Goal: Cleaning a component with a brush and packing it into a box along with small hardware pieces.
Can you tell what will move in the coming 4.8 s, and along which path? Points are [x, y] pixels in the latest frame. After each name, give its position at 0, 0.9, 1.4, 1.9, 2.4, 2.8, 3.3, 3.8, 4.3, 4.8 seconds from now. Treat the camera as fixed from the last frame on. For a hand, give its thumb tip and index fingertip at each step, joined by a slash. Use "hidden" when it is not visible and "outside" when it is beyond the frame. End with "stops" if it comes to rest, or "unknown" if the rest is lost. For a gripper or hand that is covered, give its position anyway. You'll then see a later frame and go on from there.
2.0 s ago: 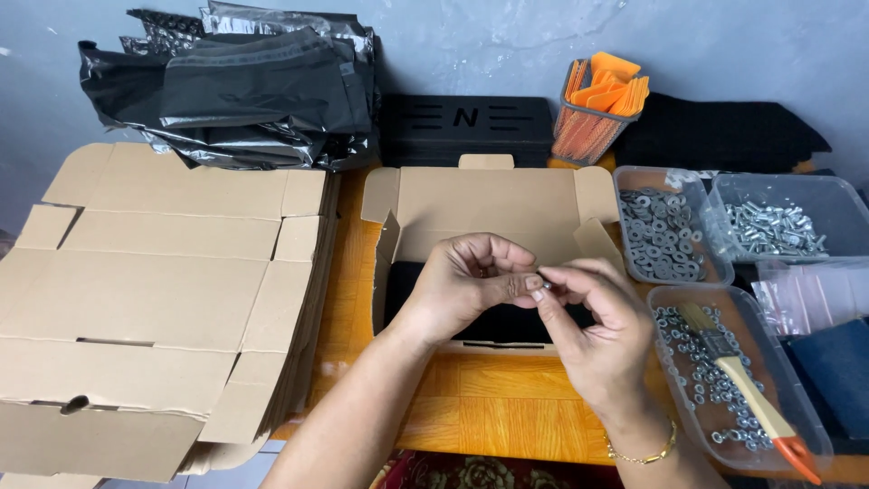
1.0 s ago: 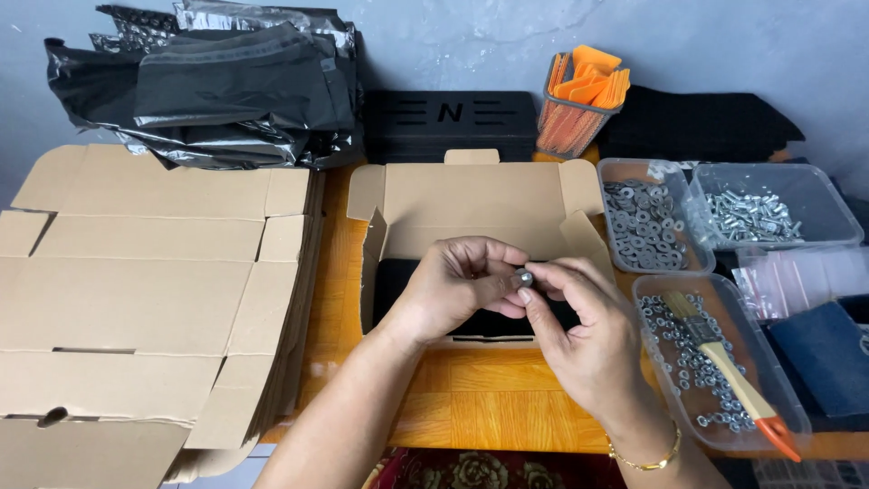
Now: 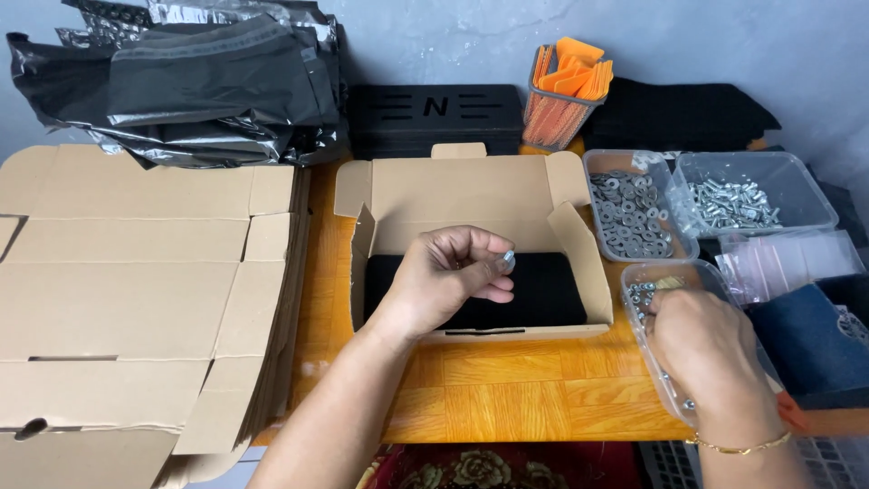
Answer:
small silver hex nut: hidden hidden [553, 283] [515, 264] [514, 264] [512, 273] [511, 274] [514, 269] stops
left hand: [505, 265]/[510, 254] [504, 261]/[506, 250] [506, 262]/[508, 253] [501, 268]/[515, 261] [504, 266]/[516, 262] [498, 278]/[517, 267] [498, 279]/[514, 273] [508, 273]/[515, 261] [507, 259]/[508, 262] [507, 261]/[506, 266]
right hand: [677, 321]/[650, 328] [660, 307]/[664, 295] [553, 302]/[560, 278] [518, 274]/[517, 259] [515, 274]/[516, 261] [520, 280]/[513, 261] [514, 283]/[514, 268] [518, 279]/[516, 263] [512, 277]/[520, 263] [506, 280]/[520, 257]

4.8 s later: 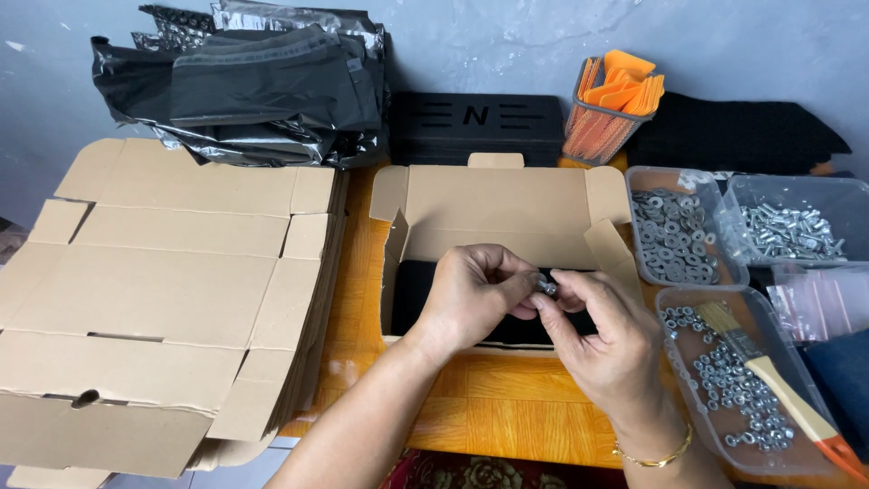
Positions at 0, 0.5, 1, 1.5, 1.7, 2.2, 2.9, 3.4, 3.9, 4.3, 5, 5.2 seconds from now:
right hand: [538, 298]/[555, 276] [539, 298]/[551, 287] [544, 297]/[553, 289] [541, 300]/[552, 287] [549, 297]/[556, 277] [549, 298]/[553, 288] [547, 300]/[550, 285] [546, 297]/[556, 293] [544, 305]/[558, 281] [546, 304]/[560, 280] [543, 300]/[556, 291] [551, 299]/[552, 286]

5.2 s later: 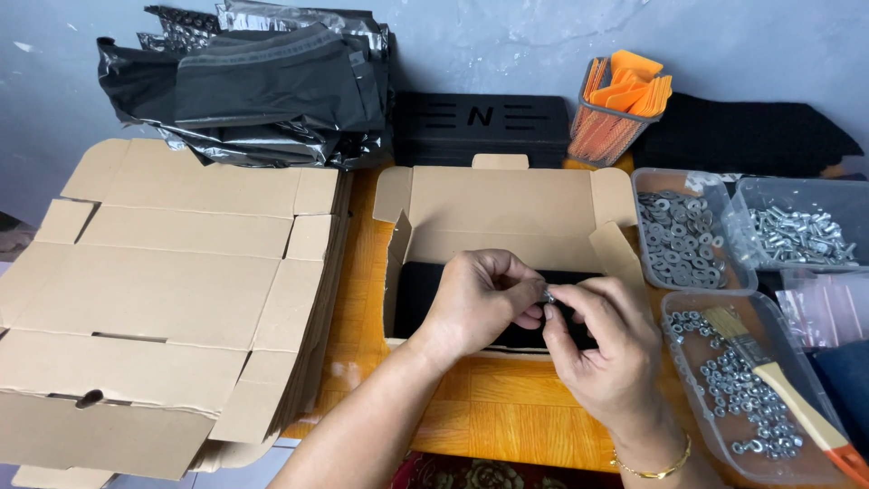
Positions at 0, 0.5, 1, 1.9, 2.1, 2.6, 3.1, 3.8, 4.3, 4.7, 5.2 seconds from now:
small silver hex nut: [550, 299] [549, 296] [555, 293] [569, 294] [569, 294] [570, 299] stops
right hand: [555, 302]/[555, 289] [551, 302]/[555, 290] [553, 298]/[561, 290] [576, 307]/[572, 284] [579, 306]/[583, 288] [573, 312]/[579, 294] [572, 310]/[574, 298] [559, 312]/[572, 290] [563, 309]/[572, 294] stops

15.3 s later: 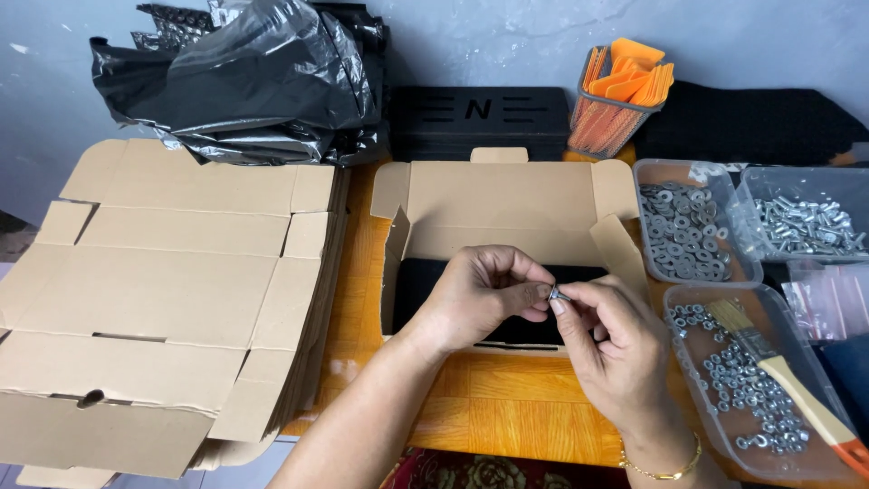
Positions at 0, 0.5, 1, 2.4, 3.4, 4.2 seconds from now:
silver bolt with washer: [555, 293] [552, 289] [524, 298] hidden hidden hidden
small silver hex nut: [555, 293] [552, 289] [526, 298] hidden hidden hidden
left hand: [542, 294]/[551, 285] [506, 288]/[503, 271] [484, 302]/[487, 298] [544, 262]/[508, 290] [539, 273]/[530, 270] [543, 271]/[535, 273]
right hand: [558, 301]/[561, 294] [563, 295]/[558, 281] [537, 299]/[526, 292] [667, 345]/[654, 326] [827, 223]/[837, 240] [805, 187]/[811, 190]

